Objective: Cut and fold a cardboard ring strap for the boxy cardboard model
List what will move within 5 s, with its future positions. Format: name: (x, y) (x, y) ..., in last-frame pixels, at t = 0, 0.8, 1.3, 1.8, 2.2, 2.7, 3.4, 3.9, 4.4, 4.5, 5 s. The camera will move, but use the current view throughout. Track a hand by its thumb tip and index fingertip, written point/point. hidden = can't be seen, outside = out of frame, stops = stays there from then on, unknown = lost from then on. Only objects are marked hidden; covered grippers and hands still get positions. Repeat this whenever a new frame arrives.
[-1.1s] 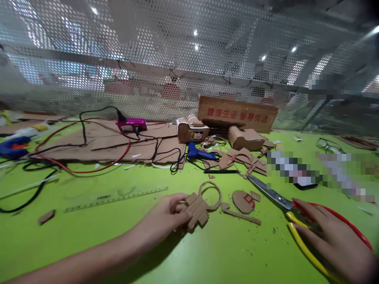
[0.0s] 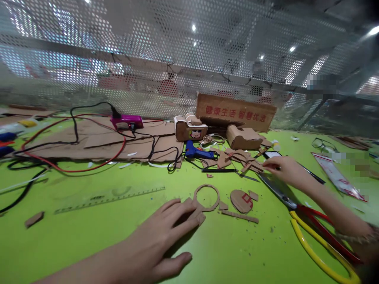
cardboard ring with cross-shaped tab: (198, 205) (195, 209) (197, 209) (197, 207) (198, 204) (190, 213) (196, 209) (201, 214) (210, 227) (203, 229) (214, 217)
black pen: (220, 170) (245, 186) (227, 214) (229, 205) (227, 202) (245, 208) (218, 199) (230, 216) (215, 195) (214, 202) (232, 196)
clear plastic ruler: (111, 197) (111, 197) (111, 197) (158, 222) (196, 208) (192, 179) (191, 234) (172, 217) (161, 247) (158, 249) (169, 243)
left hand: (183, 252)/(207, 220) (176, 263)/(201, 221) (137, 201)/(152, 186) (134, 210)/(159, 204) (184, 220)/(196, 232) (186, 178)/(191, 185) (183, 219)/(194, 209) (158, 216)/(180, 201) (125, 262)/(168, 231) (121, 265)/(164, 232) (142, 244)/(178, 229)
right hand: (267, 165)/(264, 168) (219, 181)/(221, 181) (211, 220)/(205, 200) (212, 212)/(208, 198) (210, 202)/(204, 191) (218, 189)/(216, 192) (200, 203)/(194, 193) (215, 205)/(206, 210) (221, 196)/(214, 186) (223, 197)/(219, 188) (221, 199)/(228, 190)

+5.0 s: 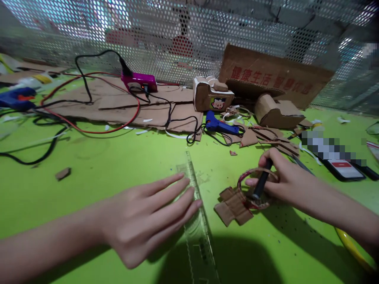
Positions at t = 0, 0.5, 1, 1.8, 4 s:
cardboard ring with cross-shaped tab: (242, 199) (224, 190) (225, 196) (216, 198) (218, 188)
black pen: (263, 179) (243, 180) (240, 183) (309, 161) (257, 197)
clear plastic ruler: (195, 221) (204, 214) (200, 208) (205, 210) (210, 202)
left hand: (165, 218)/(204, 208) (193, 209)/(206, 205) (183, 214)/(205, 219) (203, 208)/(213, 206) (208, 203)/(220, 193)
right hand: (249, 180)/(258, 172) (233, 185)/(244, 173) (239, 191)/(234, 168) (265, 139)/(252, 152) (227, 195)/(218, 177)

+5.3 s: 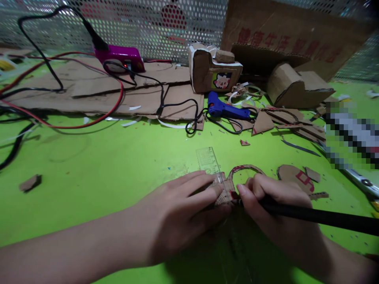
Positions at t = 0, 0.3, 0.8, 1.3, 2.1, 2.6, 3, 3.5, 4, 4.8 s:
black pen: (308, 215) (308, 213) (308, 213) (309, 210) (303, 177) (302, 177) (303, 177) (302, 177) (302, 178) (301, 156)
clear plastic ruler: (223, 209) (223, 209) (223, 209) (223, 209) (220, 207) (220, 207) (221, 207) (220, 207) (221, 206) (185, 208)
left hand: (226, 210)/(232, 206) (226, 209)/(231, 207) (227, 207)/(229, 207) (227, 208)/(231, 205) (226, 207)/(232, 201) (225, 208)/(234, 200) (225, 208)/(232, 201) (225, 210)/(230, 206) (225, 208)/(230, 205) (213, 197)/(208, 213)
right hand: (240, 186)/(272, 214) (239, 187)/(274, 215) (241, 187)/(273, 213) (241, 187)/(277, 213) (234, 162)/(257, 183) (231, 162)/(252, 183) (231, 162)/(251, 182) (232, 162)/(251, 183) (230, 163)/(253, 183) (234, 150)/(256, 171)

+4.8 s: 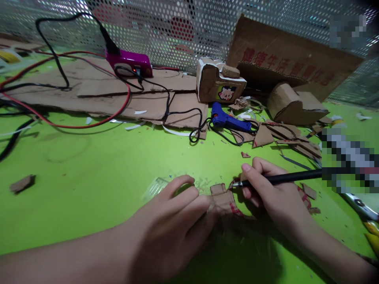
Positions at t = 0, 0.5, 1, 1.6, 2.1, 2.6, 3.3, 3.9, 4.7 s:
cardboard ring with cross-shaped tab: (230, 203) (228, 205) (251, 232) (252, 222) (255, 223) (257, 223) stops
black pen: (302, 176) (286, 222) (285, 205) (276, 216) (276, 218) (276, 218) (343, 231) (335, 230) (333, 224)
clear plastic ruler: (187, 221) (204, 224) (219, 228) (234, 232) (237, 236) (236, 233) (239, 229) (236, 225) (236, 225)
left hand: (216, 211)/(208, 227) (205, 266)/(222, 244) unknown
right hand: (238, 163)/(257, 185) (250, 183)/(243, 182) (247, 172)/(245, 176) (242, 179)/(239, 189) (242, 180)/(239, 190) (242, 183)/(243, 197) (265, 203)/(276, 227) (255, 203)/(288, 233) (256, 201)/(289, 230)

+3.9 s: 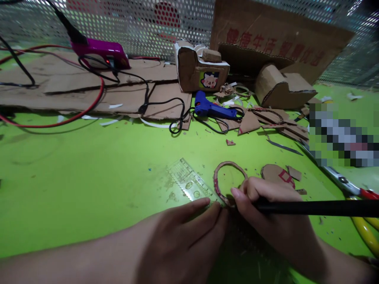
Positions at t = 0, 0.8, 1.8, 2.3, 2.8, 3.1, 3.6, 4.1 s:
left hand: (226, 260)/(234, 220) (219, 258)/(229, 230) (217, 245)/(230, 224) (210, 244)/(229, 224) (217, 250)/(229, 227) (217, 244)/(229, 225) (216, 244)/(229, 225) (219, 246)/(231, 224)

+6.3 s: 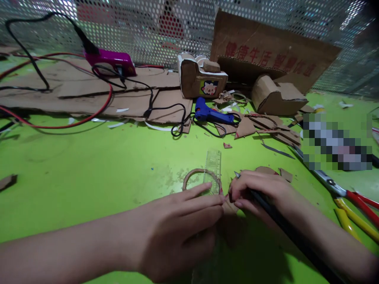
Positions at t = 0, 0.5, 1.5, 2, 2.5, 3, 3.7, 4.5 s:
black pen: (283, 223) (273, 223) (287, 209) (287, 198) (287, 199) stops
left hand: (218, 218)/(229, 222) (216, 229)/(221, 223) (203, 231)/(221, 212) (204, 235)/(220, 220) (205, 234)/(222, 218) (206, 239)/(222, 221) (204, 236)/(222, 220) (203, 237)/(218, 224)
right hand: (231, 196)/(235, 206) (233, 196)/(234, 212) (244, 184)/(221, 186) (225, 185)/(248, 209) stops

